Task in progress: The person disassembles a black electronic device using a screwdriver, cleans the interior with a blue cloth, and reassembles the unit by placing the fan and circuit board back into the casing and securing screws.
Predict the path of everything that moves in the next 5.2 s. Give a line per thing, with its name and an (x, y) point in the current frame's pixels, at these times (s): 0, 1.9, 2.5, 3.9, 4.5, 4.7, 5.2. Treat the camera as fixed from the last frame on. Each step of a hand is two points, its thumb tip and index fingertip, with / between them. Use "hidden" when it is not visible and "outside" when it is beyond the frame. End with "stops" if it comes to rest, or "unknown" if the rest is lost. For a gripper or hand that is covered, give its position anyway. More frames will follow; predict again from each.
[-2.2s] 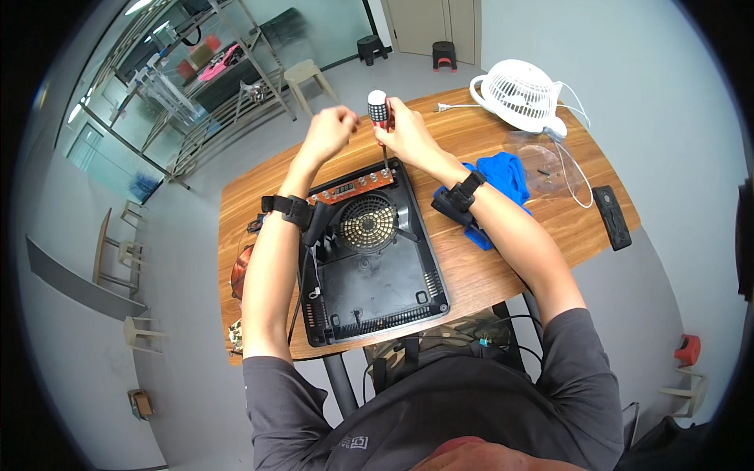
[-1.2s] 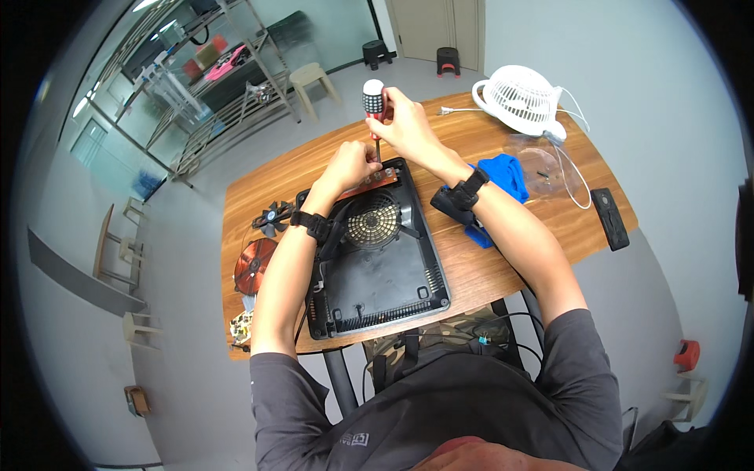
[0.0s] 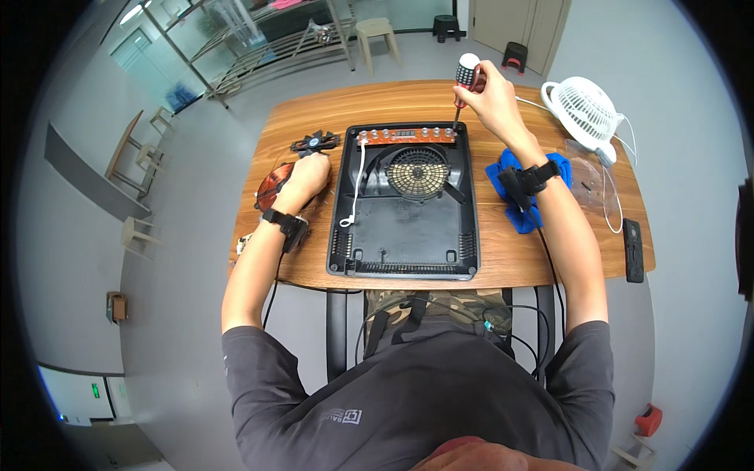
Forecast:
red and white handled screwdriver: (463, 89) (458, 101) stops
left hand: (325, 175)/(319, 173) (460, 84)/(468, 70) (467, 79)/(449, 71) (467, 74)/(460, 65) (470, 77)/(461, 66) (466, 76)/(452, 66) (467, 75)/(459, 63)
right hand: (456, 85)/(468, 75) (454, 107)/(459, 99) (445, 98)/(457, 87) (444, 94)/(459, 86) (442, 92)/(453, 84) (441, 87)/(458, 76) (450, 91)/(454, 80)

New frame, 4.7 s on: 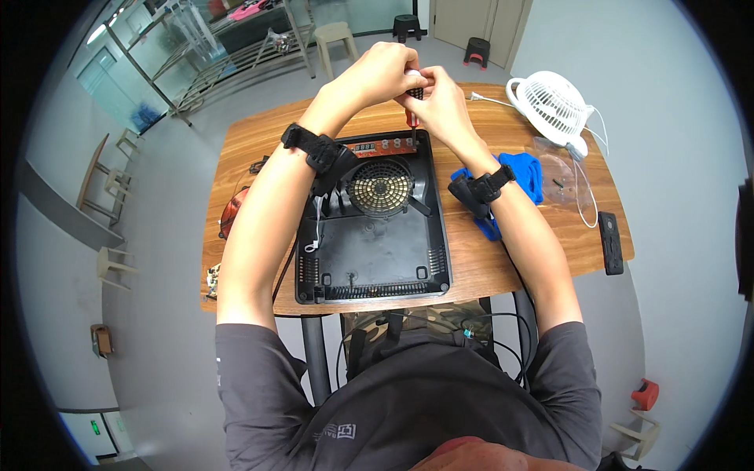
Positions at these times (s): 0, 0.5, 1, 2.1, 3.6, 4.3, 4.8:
red and white handled screwdriver: (413, 108) (418, 108) (416, 107) (417, 105) (427, 96) (386, 91) (461, 159)
left hand: (427, 81)/(412, 70) (428, 80)/(419, 68) (428, 81)/(406, 73) (426, 82)/(403, 74) (399, 106)/(395, 104) (365, 149)/(360, 145) (288, 186)/(285, 181)
right hand: (401, 95)/(418, 81) (410, 99)/(414, 85) (403, 97)/(417, 86) (404, 102)/(420, 84) (412, 88)/(430, 79) (375, 87)/(394, 76) (454, 137)/(469, 128)

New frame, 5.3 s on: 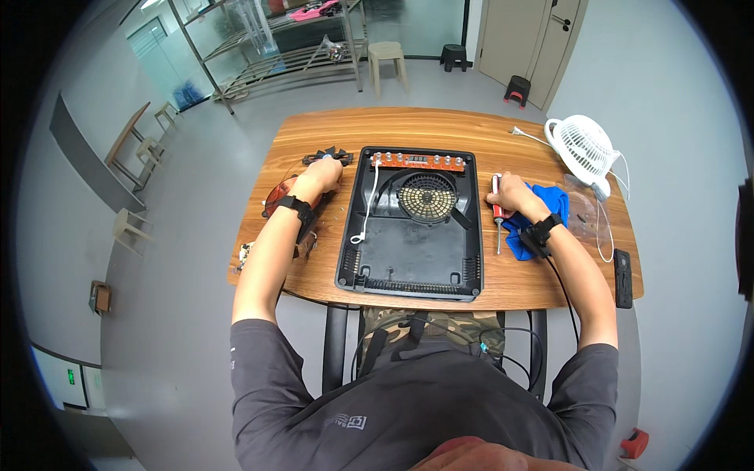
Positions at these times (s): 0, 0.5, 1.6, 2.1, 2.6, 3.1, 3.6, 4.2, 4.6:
red and white handled screwdriver: (497, 210) (494, 214) (487, 240) stops
orange display circuit board with white cable: (417, 161) (417, 161) (416, 158) (387, 116) (352, 134) stops
left hand: (336, 191)/(335, 180) (337, 177)/(337, 170) (383, 166)/(384, 151) (348, 125)/(351, 110) (325, 142)/(329, 130) (322, 150)/(328, 139) (348, 159)/(348, 141) (385, 214)/(380, 178) (384, 215)/(377, 180)
right hand: (489, 198)/(502, 201) (483, 199)/(497, 200) (446, 173)/(453, 160) (415, 132)/(424, 119) (380, 146)/(381, 133) (378, 149)/(382, 141) (406, 137)/(410, 124) (448, 194)/(455, 173) (448, 194)/(452, 174)

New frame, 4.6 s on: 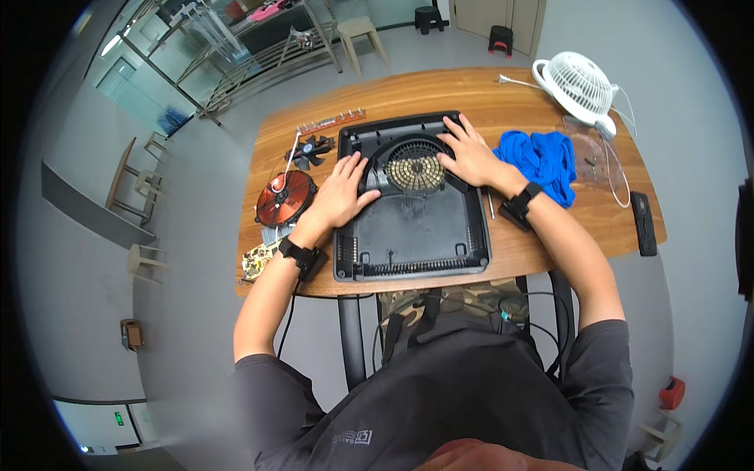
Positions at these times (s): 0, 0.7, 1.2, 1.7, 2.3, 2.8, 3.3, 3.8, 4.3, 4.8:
blue cloth: (540, 162) (540, 162) (540, 162) (540, 162) (524, 171) (520, 144) (451, 143) stops
right hand: (439, 158)/(440, 136) (438, 151)/(438, 129) (443, 152)/(442, 131) (443, 150)/(443, 132) (507, 143)/(515, 120) (515, 124)/(512, 97) (440, 137)/(441, 115) (436, 137)/(439, 118) (435, 125)/(426, 104) (437, 137)/(430, 105)

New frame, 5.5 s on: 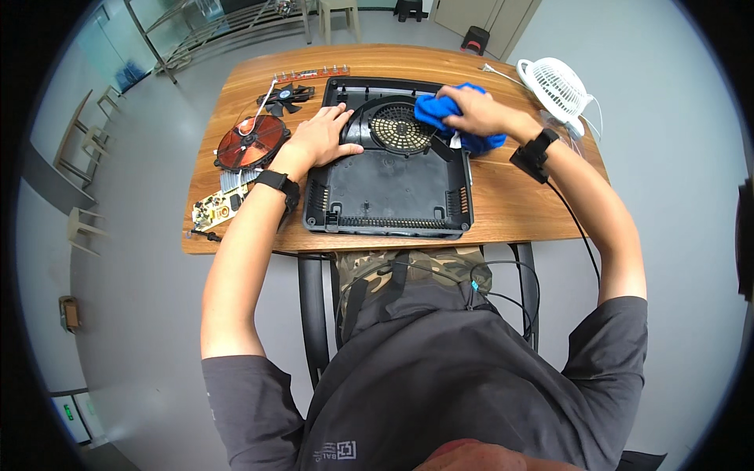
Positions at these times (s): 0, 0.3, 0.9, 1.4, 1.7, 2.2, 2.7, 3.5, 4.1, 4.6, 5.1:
blue cloth: (457, 117) (455, 122) (454, 122) (411, 93) (413, 98) (407, 90) (377, 91) (381, 90) (377, 91) (376, 89) (376, 77)
right hand: (443, 122)/(436, 97) (447, 145)/(439, 108) (443, 145)/(440, 112) (393, 97)/(385, 74) (396, 106)/(387, 85) (387, 90)/(388, 75) (356, 102)/(354, 83) (352, 102)/(348, 81) (354, 104)/(342, 80) (350, 102)/(347, 82) (347, 64)/(365, 54)

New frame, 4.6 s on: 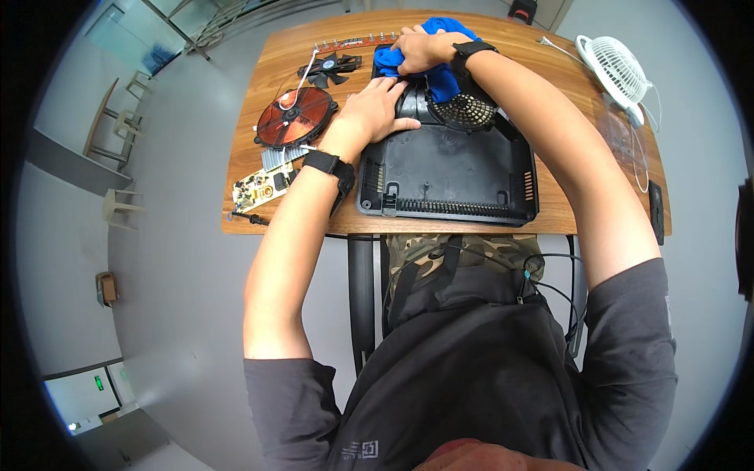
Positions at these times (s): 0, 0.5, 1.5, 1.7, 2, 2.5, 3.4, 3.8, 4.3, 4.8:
blue cloth: (429, 59) (430, 46) (420, 56) (423, 65) (418, 63) (401, 62) (418, 54) (428, 87) (429, 85) (437, 58)
left hand: (419, 125)/(400, 82) (422, 123)/(404, 81) (419, 125)/(400, 83) (408, 124)/(396, 95) (377, 129)/(347, 125) (378, 127)/(356, 142) (382, 129)/(361, 146) stops
right hand: (401, 72)/(396, 51) (395, 32)/(414, 22) (392, 60)/(390, 41) (400, 81)/(400, 66) (398, 85)/(394, 68) (383, 119)/(388, 113) (401, 75)/(384, 63) (424, 128)/(413, 113) (418, 128)/(412, 103) (440, 78)/(433, 65)

